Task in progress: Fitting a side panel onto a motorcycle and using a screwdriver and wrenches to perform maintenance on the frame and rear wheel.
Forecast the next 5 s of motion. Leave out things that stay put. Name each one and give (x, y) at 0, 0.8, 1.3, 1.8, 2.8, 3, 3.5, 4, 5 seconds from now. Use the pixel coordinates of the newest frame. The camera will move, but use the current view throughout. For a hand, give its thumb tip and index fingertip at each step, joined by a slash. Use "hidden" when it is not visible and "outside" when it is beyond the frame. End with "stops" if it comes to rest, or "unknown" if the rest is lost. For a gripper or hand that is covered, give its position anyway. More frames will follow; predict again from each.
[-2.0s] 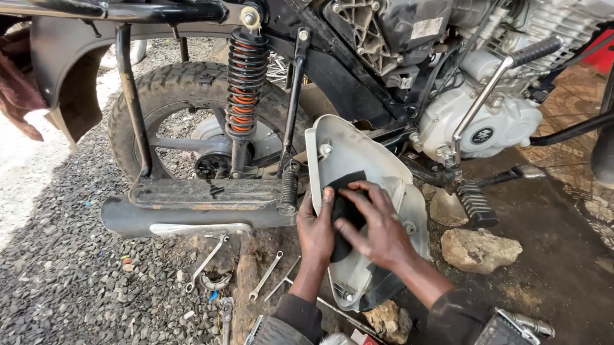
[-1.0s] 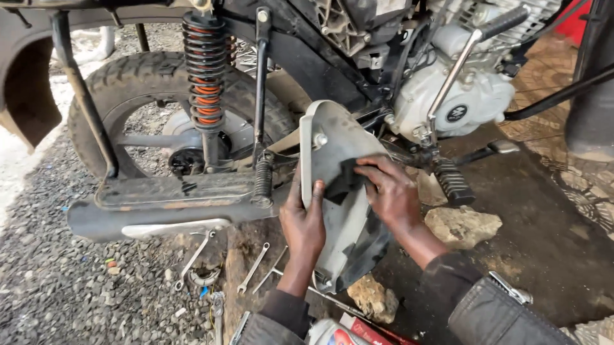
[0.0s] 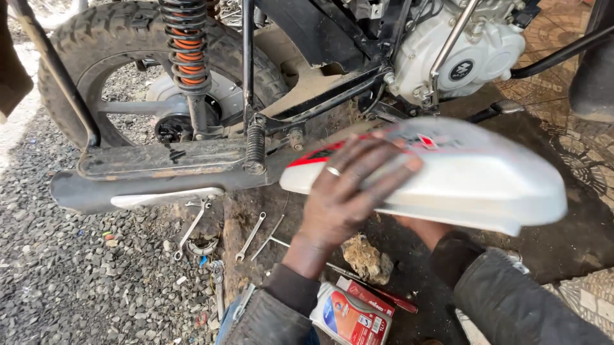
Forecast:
silver motorcycle side panel: (436, 177) (359, 138) (364, 143) (380, 164) (371, 165) (352, 177) (346, 125) (363, 68) outside
red-handled screwdriver: (376, 290) (376, 290) (376, 290) (377, 294) (518, 205) hidden hidden outside outside
left hand: (394, 186)/(413, 165) (305, 148)/(312, 118) (316, 154)/(320, 124) (335, 174)/(340, 137) (328, 157)/(330, 150) (313, 177)/(311, 173) (301, 126)/(275, 128) (359, 26)/(272, 60) outside
right hand: (363, 189)/(353, 179) (350, 213)/(352, 197) (412, 294)/(417, 289) (394, 284)/(394, 285) (489, 227)/(478, 235) (520, 223)/(517, 235) (456, 186)/(434, 161) (440, 127)/(439, 118) outside

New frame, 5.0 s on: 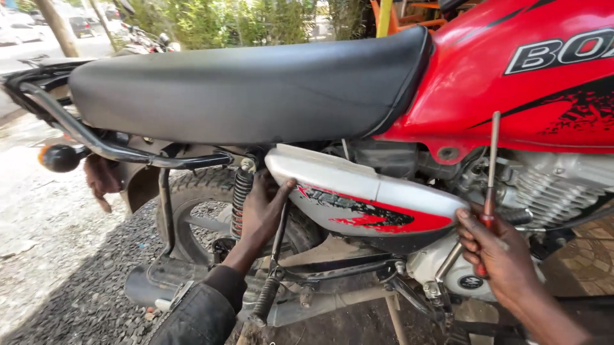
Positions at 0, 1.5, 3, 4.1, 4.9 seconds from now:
silver motorcycle side panel: (363, 199) (365, 191) (371, 183) (371, 179) (373, 184)
red-handled screwdriver: (491, 182) (521, 144) (527, 135) (523, 134) (514, 139)
left hand: (292, 180)/(274, 169) (290, 165)/(280, 178) (287, 168)/(286, 172) (303, 169)/(287, 174) (295, 167)/(284, 179)
right hand: (459, 215)/(457, 208) (444, 174)/(462, 160) (458, 168)/(471, 173) (457, 168)/(472, 149) (460, 176)/(474, 162)

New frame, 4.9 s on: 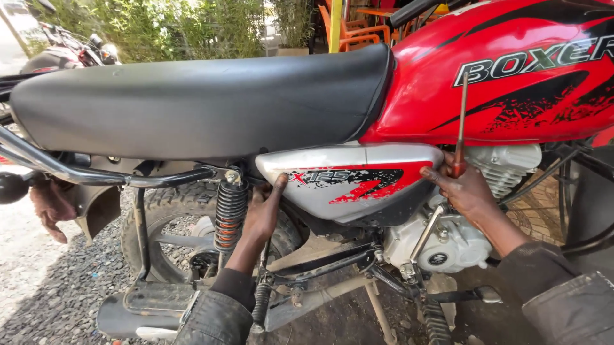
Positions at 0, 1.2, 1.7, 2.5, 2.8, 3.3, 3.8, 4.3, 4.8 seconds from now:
silver motorcycle side panel: (353, 184) (345, 185) (346, 185) (340, 208) (339, 202) (341, 193) (343, 190) (347, 190) (343, 186)
red-handled screwdriver: (460, 136) (435, 145) (448, 146) (422, 191) (430, 173) (432, 149) (439, 145) (451, 139) (442, 144)
left hand: (285, 175)/(269, 187) (275, 177)/(252, 183) (270, 165)/(261, 182) (267, 174)/(252, 178) (253, 193)/(255, 172) (264, 181)/(258, 174) stops
right hand: (424, 171)/(432, 157) (416, 182)/(426, 155) (418, 182)/(435, 187) (415, 229)/(424, 214) (422, 221)/(426, 210) (418, 187)/(418, 176) (420, 181)/(423, 173) (427, 179)/(430, 166) (421, 179)/(428, 180)

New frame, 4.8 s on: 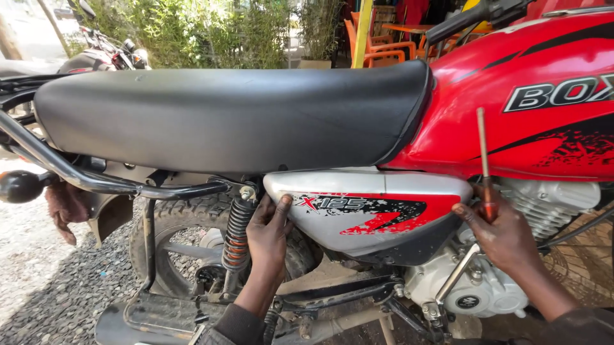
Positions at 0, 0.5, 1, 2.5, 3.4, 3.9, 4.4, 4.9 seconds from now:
red-handled screwdriver: (485, 172) (502, 165) (509, 166) (411, 312) (390, 305) outside outside (414, 319)
small metal screw: hidden hidden hidden hidden hidden (355, 291) (362, 294) (392, 253)
left hand: (285, 198)/(275, 187) (289, 198)/(290, 196) (289, 195)/(290, 196) (384, 333)/(385, 319) (352, 295)/(355, 286) (348, 294)/(354, 289) (357, 297)/(363, 289) (389, 254)/(403, 257)
right hand: (460, 210)/(466, 211) (455, 205)/(464, 178) (454, 198)/(463, 178) (387, 324)/(377, 309) (388, 336)/(393, 318) outside outside outside/(426, 335)

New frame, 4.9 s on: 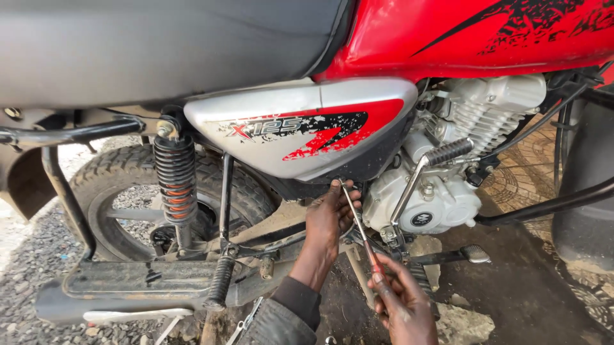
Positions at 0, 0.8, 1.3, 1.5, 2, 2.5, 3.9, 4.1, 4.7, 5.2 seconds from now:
red-handled screwdriver: (366, 241) (356, 237) (363, 230) (358, 226) (351, 235) (354, 237) stops
left hand: (336, 181)/(352, 184) (324, 179)/(332, 183) (319, 172)/(322, 173) (318, 172)/(320, 175) (343, 207)/(361, 209) (350, 200)/(357, 207) (354, 218)/(358, 218) (351, 214)/(362, 217) (359, 220)/(357, 227) (351, 211)/(355, 219)
right hand: (375, 281)/(377, 255) (366, 270)/(359, 247) (377, 257)/(372, 239) (367, 248)/(363, 236) (367, 251)/(355, 244) (374, 271)/(359, 261) (337, 273)/(365, 247) (368, 273)/(362, 254) (381, 270)/(353, 259) (354, 274)/(352, 259)

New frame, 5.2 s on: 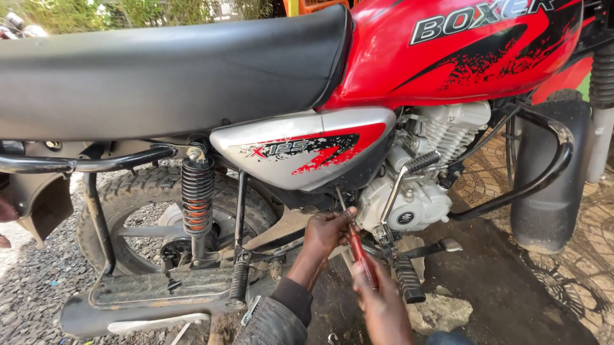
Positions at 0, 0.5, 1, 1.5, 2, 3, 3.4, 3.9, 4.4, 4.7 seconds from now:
left hand: (350, 215)/(354, 222) (351, 213)/(360, 223) (354, 214)/(356, 222) (356, 215)/(358, 222) (357, 219)/(350, 235) (360, 221)/(350, 237) (351, 225)/(360, 228) (355, 217)/(350, 233) (347, 222)/(352, 219) (269, 203)/(253, 197)
right hand: (359, 264)/(354, 255) (356, 262)/(373, 240) (366, 266)/(368, 243) (374, 265)/(364, 254) (377, 262)/(355, 253) (364, 262)/(360, 248) (379, 256)/(351, 247) (353, 255)/(352, 242) (354, 254)/(367, 236) (355, 254)/(359, 225)

